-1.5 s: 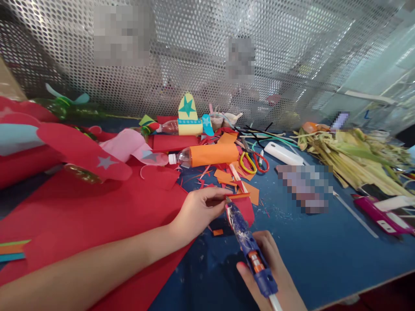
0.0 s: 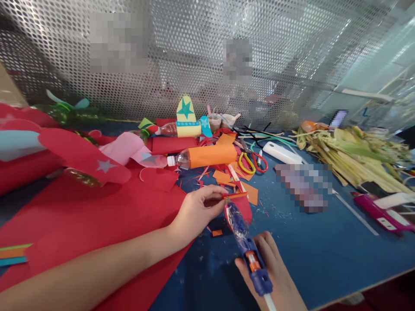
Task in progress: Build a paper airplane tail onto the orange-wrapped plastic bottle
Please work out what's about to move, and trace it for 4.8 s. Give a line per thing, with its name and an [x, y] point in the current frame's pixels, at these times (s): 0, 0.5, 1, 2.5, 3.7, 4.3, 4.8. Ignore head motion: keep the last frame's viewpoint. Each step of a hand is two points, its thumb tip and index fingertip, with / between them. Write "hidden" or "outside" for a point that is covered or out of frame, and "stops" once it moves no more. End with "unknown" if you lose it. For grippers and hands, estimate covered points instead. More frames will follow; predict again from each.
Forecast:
blue hot glue gun: [248, 249] [248, 247] [244, 248] [252, 244] [258, 244] [249, 246] [260, 241]
red paper fin with orange strip: [242, 208] [242, 207] [242, 209] [240, 206] [233, 213] [242, 208] [234, 212]
right hand: [245, 254]/[242, 257] [248, 259]/[239, 248] [241, 255]/[239, 257] [250, 249]/[245, 237] [252, 246]/[256, 256] [246, 251]/[246, 256] [251, 245]/[257, 257]

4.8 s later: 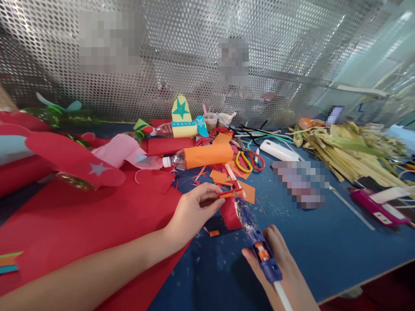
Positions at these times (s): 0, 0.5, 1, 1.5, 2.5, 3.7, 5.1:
blue hot glue gun: [257, 240] [265, 237] [277, 231] [273, 200] hidden [263, 178] [263, 178]
red paper fin with orange strip: [230, 212] [232, 211] [232, 211] [230, 206] [230, 205] [239, 220] [228, 214]
left hand: [222, 201]/[220, 195] [222, 200]/[220, 195] [221, 198]/[219, 193] [219, 194]/[215, 189] [221, 190]/[218, 186] [225, 199]/[231, 195] [219, 194]/[227, 193]
right hand: [248, 244]/[254, 257] [255, 241]/[262, 253] [264, 236]/[269, 244] [278, 209]/[276, 200] [239, 191]/[236, 183] [241, 197]/[236, 198] [244, 196]/[229, 193]

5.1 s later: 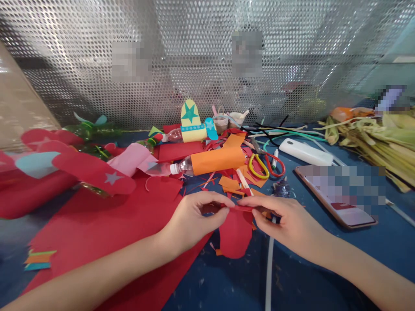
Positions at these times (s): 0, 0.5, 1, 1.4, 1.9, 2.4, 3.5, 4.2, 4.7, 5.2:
red paper fin with orange strip: [235, 232] [237, 239] [235, 242] [237, 245] [242, 250] [241, 232] [246, 203] [239, 193] [238, 188] [243, 250]
left hand: [226, 208]/[234, 208] [228, 211]/[237, 211] [227, 208]/[234, 208] [231, 216]/[238, 211] [236, 221]/[238, 214] [228, 213]/[239, 213] [245, 221]/[245, 222] [241, 215]/[229, 212] [234, 207]/[222, 210] [236, 218]/[232, 211]
right hand: [256, 212]/[238, 206] [247, 213]/[237, 213] [246, 209]/[234, 210] [242, 211]/[238, 219] [245, 220]/[245, 225] [253, 215]/[247, 215] [263, 227]/[248, 230] [246, 216]/[251, 220] [246, 210]/[255, 215] [259, 214]/[257, 212]

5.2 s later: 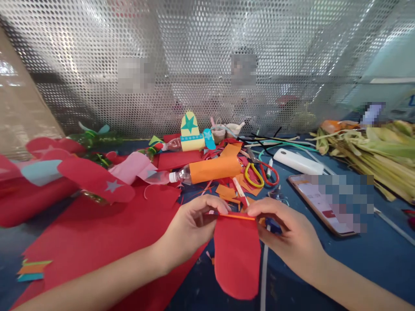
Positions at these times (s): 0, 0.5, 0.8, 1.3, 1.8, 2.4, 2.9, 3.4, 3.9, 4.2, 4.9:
red paper fin with orange strip: [237, 256] [247, 261] [250, 249] [234, 196] [272, 155] [251, 184] stops
rounded red paper fin: [161, 196] [161, 196] [161, 196] [161, 196] [161, 196] hidden hidden hidden [201, 210] [227, 228] [223, 213]
left hand: [231, 225]/[228, 218] [231, 233]/[233, 221] [230, 237]/[235, 233] [232, 214]/[221, 218] [211, 187]/[206, 192] [190, 168]/[191, 178] [161, 191]/[168, 189] unknown
right hand: [254, 221]/[250, 219] [253, 227]/[247, 227] [248, 238]/[238, 233] [240, 215]/[248, 222] [275, 168]/[275, 168] [271, 180]/[271, 172] unknown

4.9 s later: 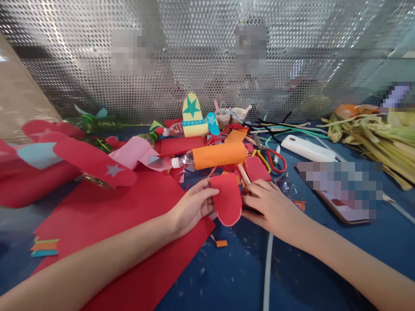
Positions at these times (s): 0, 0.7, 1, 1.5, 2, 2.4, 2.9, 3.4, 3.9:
rounded red paper fin: [227, 199] [234, 220] [232, 226] [230, 226] [231, 220] [239, 221] [237, 221] [233, 223] [235, 203]
folded orange paper strip: hidden [238, 198] [234, 201] [242, 207] [237, 208] [238, 206] [235, 206] [238, 210] [246, 225]
left hand: [223, 191]/[223, 185] [237, 206]/[235, 217] [234, 208]/[235, 218] [232, 212]/[236, 202] [226, 213]/[232, 208] [227, 211]/[232, 205] [225, 213]/[229, 203] [226, 216]/[232, 217] [225, 236]/[228, 250]
right hand: [240, 210]/[241, 207] [251, 202]/[248, 200] [249, 211]/[243, 210] [250, 211]/[245, 208] [252, 208]/[247, 207] [253, 209]/[246, 203] [252, 207]/[249, 207] [251, 210]/[247, 210] [267, 231]/[253, 233]

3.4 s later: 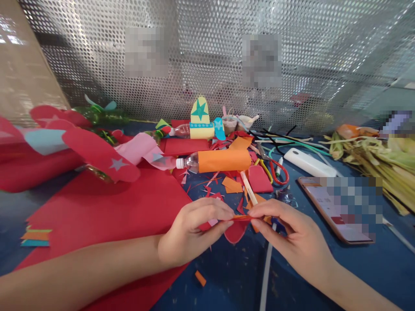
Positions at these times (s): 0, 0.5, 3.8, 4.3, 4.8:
blue hot glue gun: [281, 221] [281, 221] [281, 293] [284, 292] [287, 291]
rounded red paper fin: [236, 231] [238, 210] [230, 222] stops
folded orange paper strip: [242, 218] [249, 234] [245, 208] stops
left hand: [229, 223]/[236, 224] [228, 244]/[230, 259] [237, 216]/[237, 217] stops
right hand: [254, 219]/[251, 219] [270, 243]/[256, 243] outside/[272, 304] unknown

